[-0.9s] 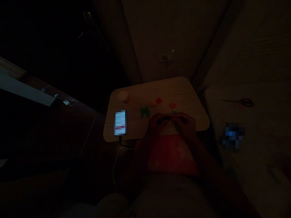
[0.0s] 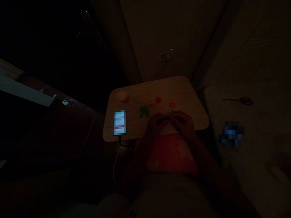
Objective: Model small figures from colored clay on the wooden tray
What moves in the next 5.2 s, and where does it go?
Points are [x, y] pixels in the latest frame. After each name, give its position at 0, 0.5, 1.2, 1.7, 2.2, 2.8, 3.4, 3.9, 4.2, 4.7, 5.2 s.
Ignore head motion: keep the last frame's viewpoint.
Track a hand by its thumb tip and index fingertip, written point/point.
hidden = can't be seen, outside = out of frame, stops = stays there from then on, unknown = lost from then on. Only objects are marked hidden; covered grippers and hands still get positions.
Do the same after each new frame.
left hand: [169, 121]/[169, 118] [170, 121]/[169, 118] [166, 117]/[169, 116] [166, 115]/[165, 114] [172, 120]/[170, 113] [172, 122]/[173, 113] [171, 122]/[171, 121] [163, 117]/[166, 117] [161, 115]/[163, 115] stops
right hand: [171, 119]/[171, 118] [171, 118]/[171, 119] [167, 122]/[167, 120] [173, 115]/[174, 113] [170, 118]/[171, 116] [170, 120]/[169, 121] [171, 119]/[171, 121] [177, 114]/[173, 112] [174, 116]/[172, 115] [176, 114]/[177, 118] [178, 113]/[175, 109]

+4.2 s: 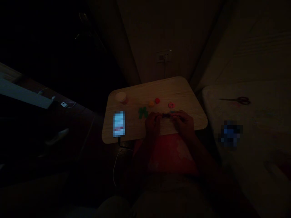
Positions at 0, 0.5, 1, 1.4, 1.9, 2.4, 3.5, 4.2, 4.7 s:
purple clay piece: [166, 115] [166, 115] [166, 115] [166, 115] [166, 115] [166, 115] [166, 114] [160, 113] [161, 113]
left hand: [160, 115]/[162, 116] [159, 115]/[161, 116] [159, 115]/[161, 116] [159, 115]/[161, 116] [159, 115]/[161, 116] [159, 115]/[161, 116] [166, 116]/[165, 113] [158, 114]/[163, 113] [163, 115]/[160, 113]
right hand: [173, 116]/[171, 116] [174, 115]/[176, 118] [177, 114]/[173, 110] [174, 116]/[173, 117] [177, 113]/[175, 118] [177, 114]/[173, 109] [176, 115]/[174, 114] [171, 117]/[172, 116] [174, 115]/[171, 114]

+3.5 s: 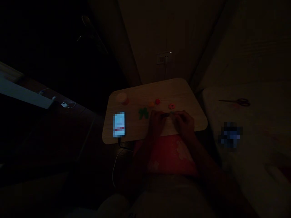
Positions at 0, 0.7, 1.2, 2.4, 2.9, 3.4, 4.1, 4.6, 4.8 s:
purple clay piece: [166, 115] [160, 114] [161, 114] [160, 115] [161, 114] [160, 113] stops
left hand: [166, 117]/[165, 114] [159, 115]/[163, 114] [164, 116]/[160, 114] [164, 118]/[157, 115] [164, 117]/[161, 115] [162, 115]/[161, 112] stops

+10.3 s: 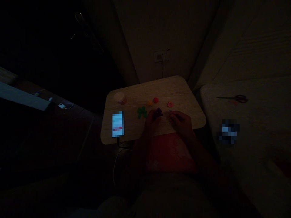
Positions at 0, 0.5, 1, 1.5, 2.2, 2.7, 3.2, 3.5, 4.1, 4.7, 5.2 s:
purple clay piece: [159, 112] [159, 112] [159, 112] [159, 112] [160, 113] [160, 112] [163, 116] [163, 115] [162, 118] [164, 119] [164, 119]
left hand: [161, 116]/[159, 112] [162, 116]/[159, 112] [162, 116]/[159, 113] [161, 117]/[159, 113] [163, 117]/[161, 113] [163, 117]/[160, 115] [169, 121]/[159, 120] [164, 120]/[160, 112] [165, 120]/[158, 118] [166, 120]/[160, 118] [165, 121]/[162, 119]

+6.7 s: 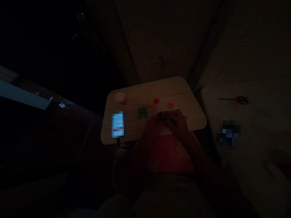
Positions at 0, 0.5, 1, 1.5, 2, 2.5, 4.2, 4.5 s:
teal sculpting tool: [178, 114] [175, 114] [173, 113] stops
left hand: [161, 114]/[167, 115] [164, 118]/[163, 115] [169, 121]/[171, 117] [159, 115]/[160, 116] [156, 112]/[160, 113] [159, 117]/[160, 117] [157, 113]/[160, 119] [158, 113]/[161, 118]
right hand: [165, 120]/[164, 117] [170, 116]/[171, 113] [168, 120]/[167, 120] [178, 112]/[177, 121] [175, 114]/[173, 112] [173, 116]/[173, 117] [172, 116]/[174, 120] [175, 114]/[171, 114]

